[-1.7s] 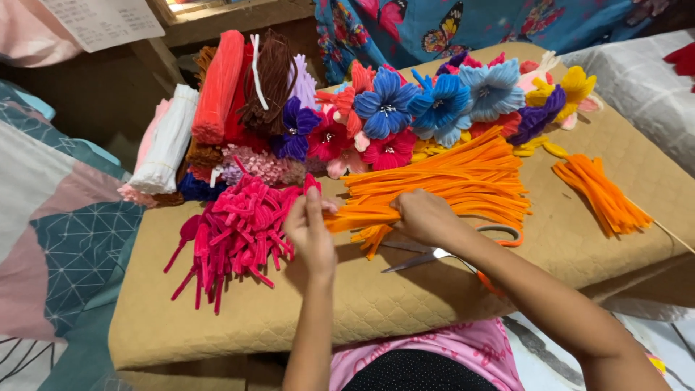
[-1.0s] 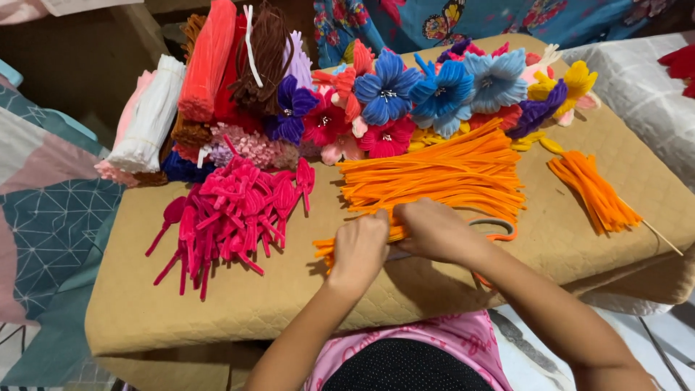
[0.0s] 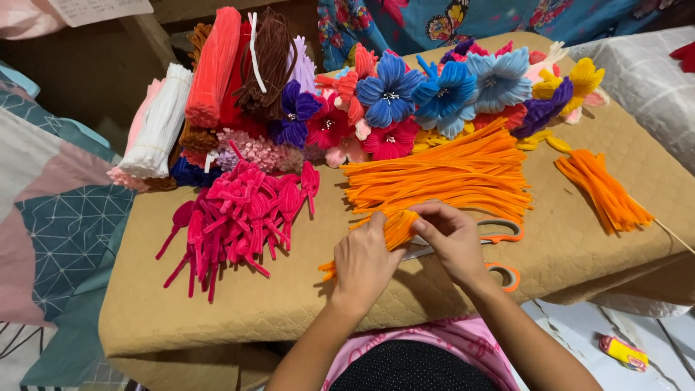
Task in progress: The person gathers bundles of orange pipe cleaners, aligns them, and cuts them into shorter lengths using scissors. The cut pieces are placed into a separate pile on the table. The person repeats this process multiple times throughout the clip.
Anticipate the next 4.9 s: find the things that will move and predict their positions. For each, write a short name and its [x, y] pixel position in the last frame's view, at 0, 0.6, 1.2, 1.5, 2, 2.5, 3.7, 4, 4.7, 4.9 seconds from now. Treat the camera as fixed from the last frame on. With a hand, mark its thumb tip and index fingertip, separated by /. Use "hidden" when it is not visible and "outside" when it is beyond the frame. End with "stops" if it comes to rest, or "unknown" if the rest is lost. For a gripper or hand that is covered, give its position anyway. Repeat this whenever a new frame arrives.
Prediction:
orange-handled scissors: [478, 243] [478, 243] [478, 243] [478, 243] [478, 243] [478, 243] [441, 299] [431, 316] [435, 306] [432, 286]
bundle of orange pipe cleaners: [372, 241] [369, 242] [368, 248] [371, 250] [374, 254] [372, 248] [339, 217] [340, 222] [359, 243] [375, 250]
left hand: [392, 248]/[381, 228] [382, 242]/[378, 231] [380, 247]/[377, 234] [388, 249]/[382, 238] [392, 254]/[383, 245] [391, 252]/[380, 247] [341, 197]/[333, 239] [345, 204]/[335, 243] [367, 227]/[356, 260] [381, 239]/[363, 271]
right hand: [414, 225]/[410, 212] [413, 218]/[407, 211] [398, 214]/[403, 224] [402, 207]/[422, 234] [403, 210]/[429, 243] [421, 229]/[425, 233] unknown

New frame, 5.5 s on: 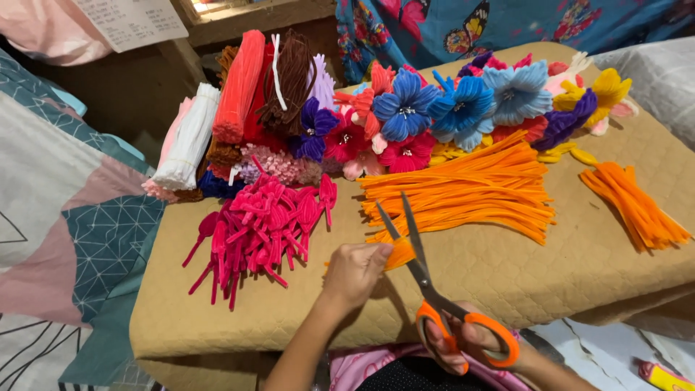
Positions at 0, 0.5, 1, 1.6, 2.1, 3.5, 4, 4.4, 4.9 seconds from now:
orange-handled scissors: [430, 293] [418, 290] [412, 291] [415, 298] [414, 290] [456, 267] stops
bundle of orange pipe cleaners: [378, 258] [365, 260] [368, 270] [376, 281] [368, 268] [444, 187] [625, 201] [638, 196] hidden
left hand: [387, 249]/[369, 277] [380, 247]/[361, 278] [381, 261]/[355, 286] [388, 273]/[362, 293] [387, 263]/[361, 287] [465, 189]/[450, 168] [468, 211]/[441, 166] [429, 187]/[421, 160] [403, 179]/[399, 159]
right hand: [467, 330]/[437, 340] [456, 313]/[431, 333] [446, 314]/[417, 335] [467, 311]/[412, 337] [444, 312]/[429, 335] [456, 230]/[459, 167] [582, 207]/[625, 183] [593, 195]/[639, 169] [455, 231]/[449, 193]

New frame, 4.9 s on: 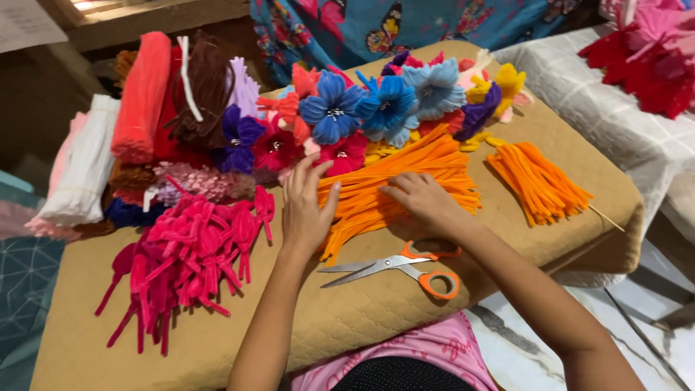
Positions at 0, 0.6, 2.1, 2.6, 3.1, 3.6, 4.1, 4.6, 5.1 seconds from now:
bundle of orange pipe cleaners: hidden [379, 215] [343, 284] [340, 284] [337, 277] [338, 281] [338, 283] [344, 292] [336, 287]
left hand: [338, 184]/[332, 163] [351, 199]/[360, 187] [357, 239]/[367, 253] [344, 227]/[372, 237] [334, 222]/[361, 224] [350, 226]/[373, 262] [358, 232]/[374, 259] [364, 245]/[376, 269] [351, 233]/[369, 240]
right hand: [396, 227]/[386, 191] [398, 230]/[394, 214] [369, 223]/[374, 232] [364, 217]/[382, 230] [363, 217]/[376, 219] [347, 226]/[358, 217] [357, 207]/[364, 207] [368, 250]/[365, 236] [376, 197]/[376, 198]

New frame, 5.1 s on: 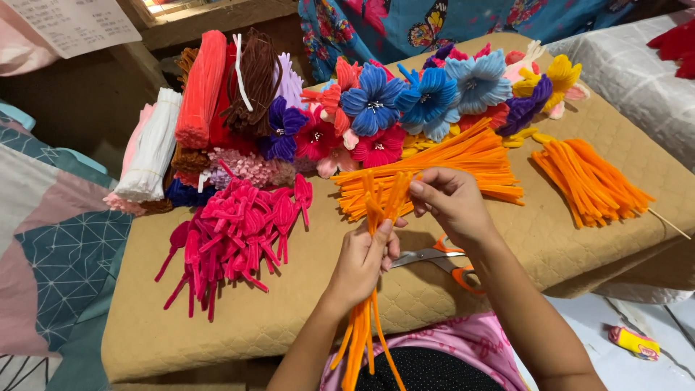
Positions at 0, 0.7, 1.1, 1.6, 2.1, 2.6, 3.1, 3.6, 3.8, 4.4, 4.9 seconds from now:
bundle of orange pipe cleaners: [369, 272] [372, 273] [372, 272] [379, 271] [376, 278] [372, 249] [382, 260] [327, 238] [332, 251] [344, 252] [364, 264]
left hand: [387, 219]/[404, 228] [388, 215]/[396, 253] [378, 224]/[393, 247] [385, 219]/[407, 236] [393, 221]/[400, 261] [349, 203]/[374, 209] [328, 198]/[355, 199] [246, 173]/[266, 184] [260, 166]/[279, 179] [306, 145]/[316, 160] [320, 163]/[336, 177]
right hand: [413, 187]/[413, 188] [388, 203]/[389, 199] [385, 205]/[395, 213] [394, 195]/[398, 195] [386, 218]/[390, 217] [372, 270]/[374, 266] [389, 288]/[396, 301] [395, 296]/[402, 312] [407, 289]/[392, 285] [355, 323]/[347, 320] [383, 323]/[373, 320]

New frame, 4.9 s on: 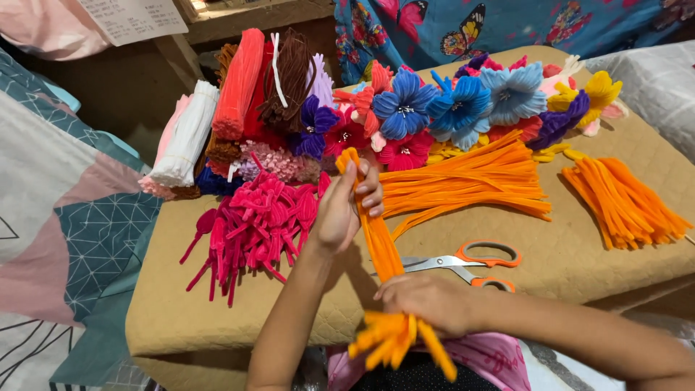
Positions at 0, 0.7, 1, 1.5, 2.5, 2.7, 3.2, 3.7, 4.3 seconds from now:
bundle of orange pipe cleaners: [387, 263] [371, 219] [367, 208] [374, 209] [358, 205] stops
left hand: [351, 161]/[365, 176] [357, 183]/[384, 192] [343, 174]/[370, 182] [401, 211]/[393, 200] [333, 177]/[346, 177] [335, 187]/[348, 179] [331, 196]/[341, 180] [309, 203]/[353, 189] [367, 185]/[368, 198]
right hand: [401, 322]/[390, 319] [386, 236]/[381, 233] [373, 223]/[393, 247] [377, 226]/[392, 254] [382, 219]/[374, 223] [376, 224]/[376, 239] [398, 222]/[384, 230] [378, 226]/[379, 245] [376, 226]/[379, 239]

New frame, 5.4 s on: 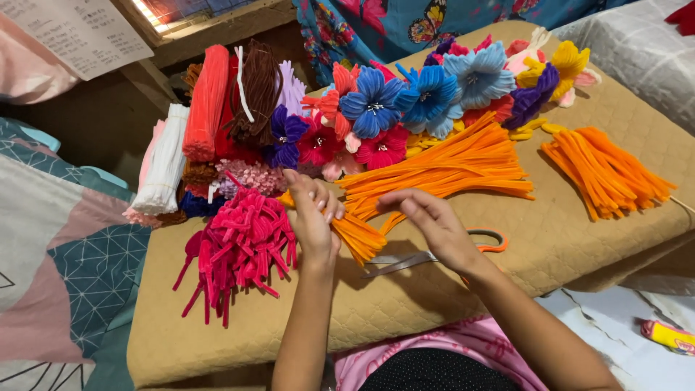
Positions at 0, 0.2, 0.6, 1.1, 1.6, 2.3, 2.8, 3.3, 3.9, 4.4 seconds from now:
bundle of orange pipe cleaners: [341, 225] [346, 225] [331, 223] [333, 225] [333, 225] [351, 221] [357, 242] [376, 255] [363, 259] [365, 254]
left hand: [283, 174]/[310, 201] [289, 177]/[318, 204] [283, 186]/[310, 210] [289, 199]/[317, 218] [254, 214]/[285, 235] [356, 250]/[351, 202] [371, 247]/[362, 237] [398, 260]/[386, 255] [376, 255]/[370, 241] [383, 256]/[371, 241]
right hand: [398, 207]/[375, 197] [357, 261]/[351, 209] [345, 254]/[355, 240] [355, 247]/[345, 231] [361, 231]/[368, 229] [356, 235]/[377, 233] [396, 234]/[386, 210] [408, 197]/[390, 233] [383, 220]/[393, 230] [396, 215]/[384, 222]

